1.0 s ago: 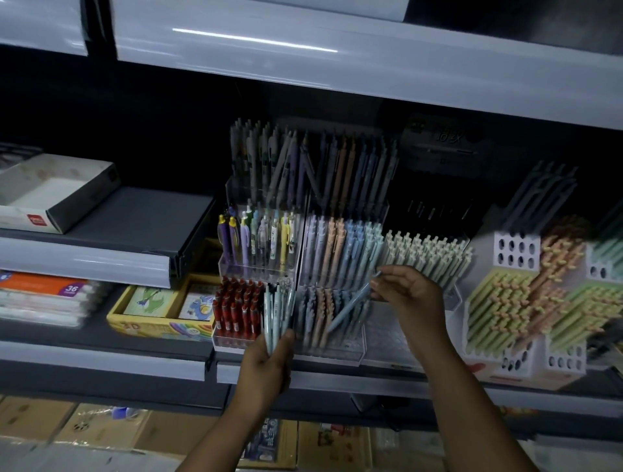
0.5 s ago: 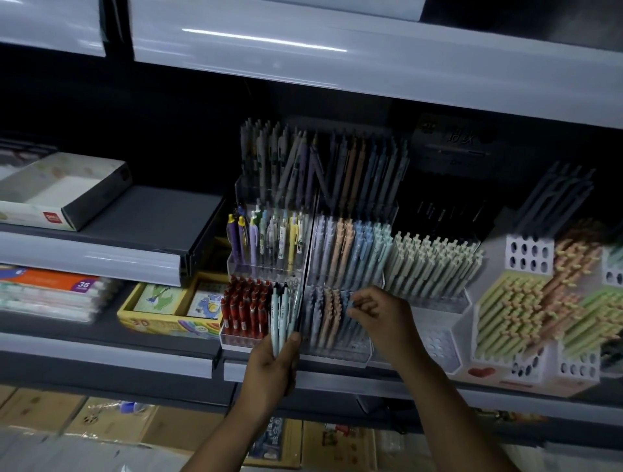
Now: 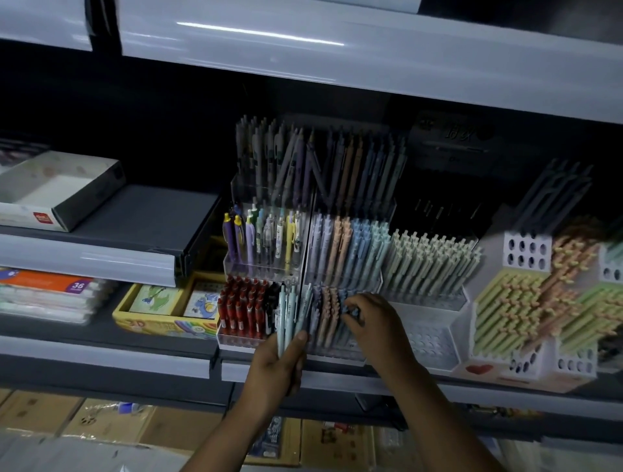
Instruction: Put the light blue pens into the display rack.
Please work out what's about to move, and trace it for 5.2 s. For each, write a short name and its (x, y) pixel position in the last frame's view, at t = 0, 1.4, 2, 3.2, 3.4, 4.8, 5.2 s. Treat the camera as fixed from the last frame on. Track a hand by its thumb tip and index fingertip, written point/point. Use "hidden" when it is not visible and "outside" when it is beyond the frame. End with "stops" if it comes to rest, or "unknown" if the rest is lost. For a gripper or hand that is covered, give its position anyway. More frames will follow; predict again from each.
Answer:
bunch of light blue pens: (291, 318) (327, 328) (337, 322) (336, 335) hidden hidden hidden
light blue pen: hidden (378, 316) (367, 324) hidden hidden hidden hidden
light blue pen: hidden hidden hidden hidden (327, 334) (366, 337) (386, 321)
left hand: (304, 335)/(297, 357) (334, 342)/(349, 356) (345, 335)/(359, 353) (343, 344)/(358, 351) (336, 343)/(350, 354) (362, 358)/(360, 346) (324, 341)/(333, 342)
right hand: (343, 316)/(346, 307) (386, 306)/(387, 302) (367, 322)/(369, 318) (400, 281)/(395, 282) (390, 290)/(389, 287) (370, 309)/(368, 303) (396, 303)/(396, 302)

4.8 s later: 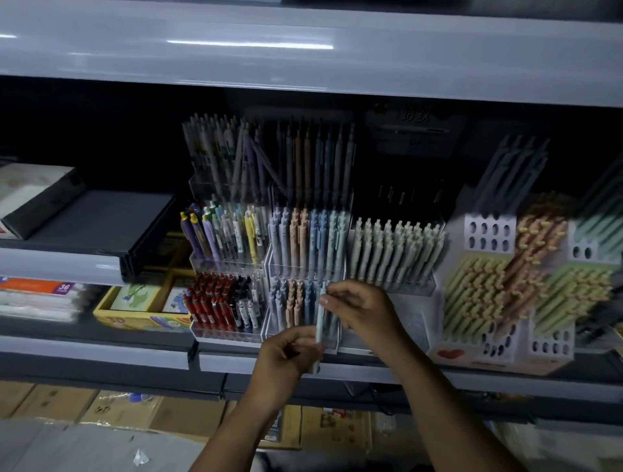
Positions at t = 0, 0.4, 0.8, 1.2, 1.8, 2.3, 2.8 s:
light blue pen: (320, 326) (342, 310) (335, 318) hidden hidden hidden hidden
left hand: (318, 347)/(318, 335) (286, 331)/(294, 332) (280, 313)/(275, 318) (282, 305)/(279, 310) (279, 309)/(277, 307) (280, 307)/(276, 303) (278, 315)/(273, 309)
right hand: (322, 299)/(322, 294) (352, 292)/(353, 291) (337, 314)/(337, 311) (335, 318)/(338, 318) stops

